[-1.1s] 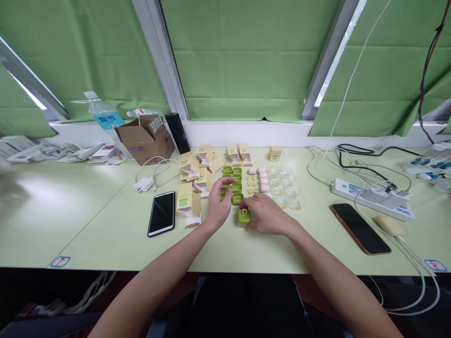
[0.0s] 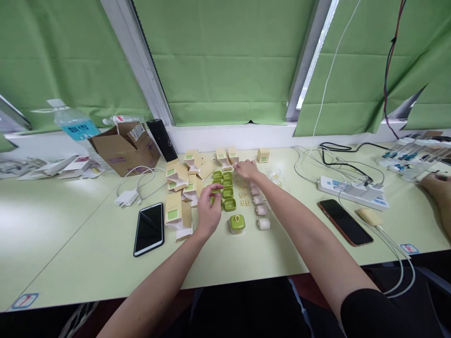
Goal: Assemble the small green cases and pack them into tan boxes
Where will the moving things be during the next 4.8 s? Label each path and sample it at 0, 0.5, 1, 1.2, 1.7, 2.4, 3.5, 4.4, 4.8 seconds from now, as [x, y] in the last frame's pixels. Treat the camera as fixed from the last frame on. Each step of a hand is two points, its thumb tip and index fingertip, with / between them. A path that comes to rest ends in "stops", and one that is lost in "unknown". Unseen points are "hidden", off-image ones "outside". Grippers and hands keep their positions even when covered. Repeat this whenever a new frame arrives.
tan box with green label: [233, 156] [235, 157] [219, 153] [208, 177] [224, 189] [240, 190] [244, 187] [237, 192] [235, 190]
left hand: [220, 193]/[223, 188] [219, 193]/[223, 188] [216, 183]/[209, 171] [206, 181]/[199, 170] [222, 190]/[214, 178] [237, 200]/[232, 179] [242, 210]/[236, 181] [234, 201]/[228, 187] [234, 199]/[228, 188]
right hand: [233, 165]/[236, 174] [237, 161]/[236, 169] [242, 195]/[231, 184] [238, 215]/[223, 206] [253, 197]/[244, 184] [245, 198]/[241, 188] [246, 195]/[246, 186] [242, 205]/[238, 192] [241, 206]/[238, 191]

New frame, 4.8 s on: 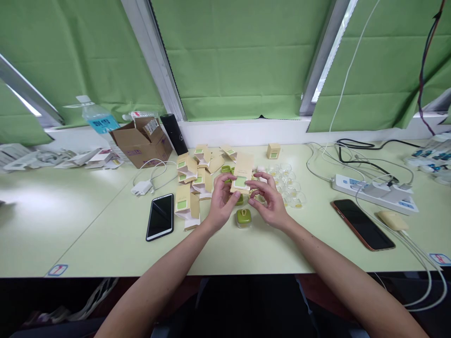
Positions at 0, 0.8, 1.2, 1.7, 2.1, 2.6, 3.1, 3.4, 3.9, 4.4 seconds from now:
green-lidded clear case with loop: [243, 218] [243, 218] [243, 218] [243, 218] [243, 218] [244, 216] [271, 186] [263, 190] [260, 189] [249, 201]
tan box with green label: [242, 178] [245, 177] [245, 177] [240, 172] [234, 180] [224, 178] [243, 195] [247, 205] [249, 211] [247, 217]
left hand: [241, 192]/[236, 181] [244, 195]/[240, 184] [242, 193]/[239, 186] [238, 190]/[227, 172] [239, 188]/[222, 173] [223, 179]/[215, 164] [237, 189]/[237, 173] [245, 201]/[249, 183] [248, 198]/[239, 187] [252, 201]/[238, 192]
right hand: [248, 199]/[245, 184] [250, 195]/[247, 183] [250, 194]/[247, 184] [250, 198]/[240, 187] [247, 207]/[231, 202] [242, 228]/[240, 211] [275, 194]/[269, 179] [266, 195]/[262, 181] [264, 195]/[261, 180] [252, 210]/[246, 191]

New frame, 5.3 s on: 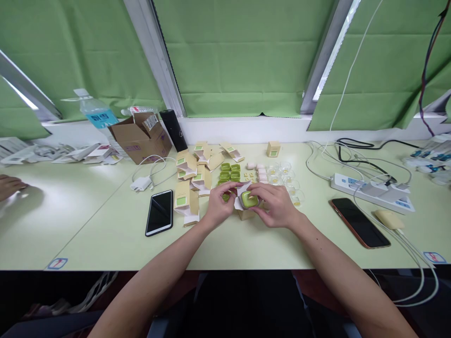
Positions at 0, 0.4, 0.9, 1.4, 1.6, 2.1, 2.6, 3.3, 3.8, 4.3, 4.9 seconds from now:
left hand: [235, 195]/[244, 187] [235, 195]/[245, 186] [235, 195]/[244, 186] [232, 193]/[240, 189] [233, 196]/[234, 189] [240, 199]/[240, 187] [238, 200]/[241, 199] [240, 205]/[238, 210] [241, 208]/[240, 212] [240, 207]/[239, 213] [235, 205]/[238, 215]
right hand: [250, 206]/[249, 199] [251, 197]/[248, 202] [249, 198]/[247, 202] [255, 195]/[255, 181] [254, 198]/[253, 183] [250, 201]/[249, 187] [250, 206]/[250, 198] [252, 207]/[252, 210] [253, 208]/[250, 211] [254, 205]/[252, 211] [257, 202]/[254, 213]

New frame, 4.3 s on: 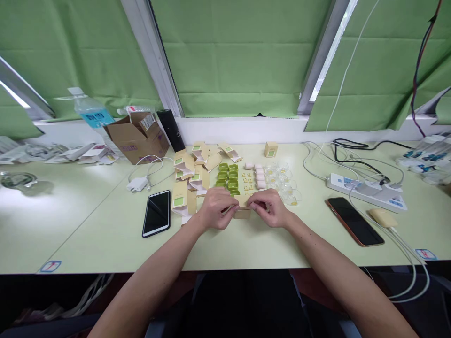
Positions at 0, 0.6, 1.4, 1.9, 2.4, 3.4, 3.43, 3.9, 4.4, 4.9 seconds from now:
tan box with green label: [242, 207] [243, 207] [242, 206] [239, 212] [244, 209] [260, 147] [260, 146] [260, 150] [260, 148] [261, 146]
left hand: [238, 207]/[237, 212] [233, 205]/[236, 215] [226, 194]/[231, 204] [225, 189]/[233, 197] [223, 188]/[232, 194] [223, 192]/[232, 197] stops
right hand: [251, 205]/[249, 211] [255, 201]/[251, 213] [245, 210]/[244, 197] [255, 207]/[239, 197] [257, 209]/[242, 196] [265, 151]/[259, 140] [265, 151]/[259, 141] [261, 152]/[258, 147] [253, 157]/[254, 158] [253, 155]/[255, 155]

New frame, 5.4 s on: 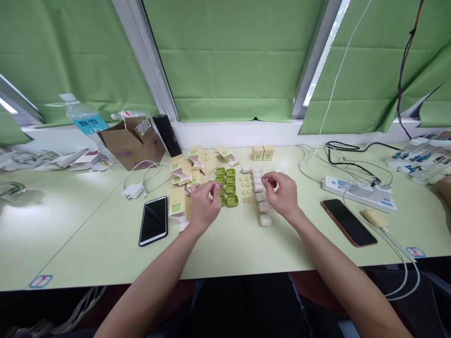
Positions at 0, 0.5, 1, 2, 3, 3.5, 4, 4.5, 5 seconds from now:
green case lid: [232, 200] [231, 199] [232, 193] [227, 185] [230, 187] [235, 192] [237, 194] [238, 194] [241, 198]
small pale yellow loop strap: [249, 199] [249, 199] [249, 199] [248, 198] [252, 187] [251, 191] [247, 192] [245, 195] [245, 198]
left hand: [217, 186]/[221, 191] [233, 204]/[230, 195] [232, 200]/[231, 189] [233, 193]/[224, 179] [227, 189]/[234, 179] [231, 192]/[238, 180] [234, 194]/[241, 184] [236, 196]/[243, 188] [240, 199]/[246, 191]
right hand: [264, 182]/[261, 184] [261, 191]/[258, 195] [261, 193]/[258, 197] [252, 200]/[249, 202] [253, 181]/[254, 183] [249, 189]/[251, 187] [248, 193]/[245, 189] [247, 195]/[241, 196] [247, 195]/[242, 198]

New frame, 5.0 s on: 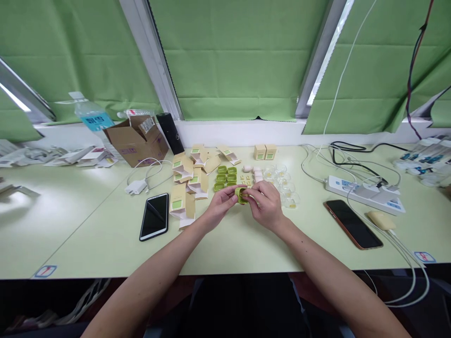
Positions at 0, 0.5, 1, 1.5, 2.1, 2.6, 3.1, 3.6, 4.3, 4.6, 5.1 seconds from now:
green case lid: [241, 195] [242, 195] [243, 196] [237, 187] [243, 191] [242, 192] [245, 188] [240, 194] stops
small pale yellow loop strap: [245, 195] hidden hidden hidden [236, 192] [236, 192] [237, 188] hidden hidden hidden hidden
left hand: [240, 197]/[247, 189] [242, 200]/[247, 189] [243, 201]/[248, 189] [240, 192]/[237, 180] [240, 191]/[235, 192] [240, 190]/[235, 193] [234, 188]/[234, 180] [234, 190]/[243, 185] [236, 193]/[245, 185] stops
right hand: [247, 193]/[243, 196] [246, 194]/[243, 198] [246, 195]/[243, 200] [243, 199]/[245, 179] [243, 197]/[243, 184] [243, 197]/[242, 184] [246, 195]/[246, 180] [243, 198]/[239, 195] [244, 199]/[236, 194] [244, 198]/[236, 195] [246, 198]/[237, 198]

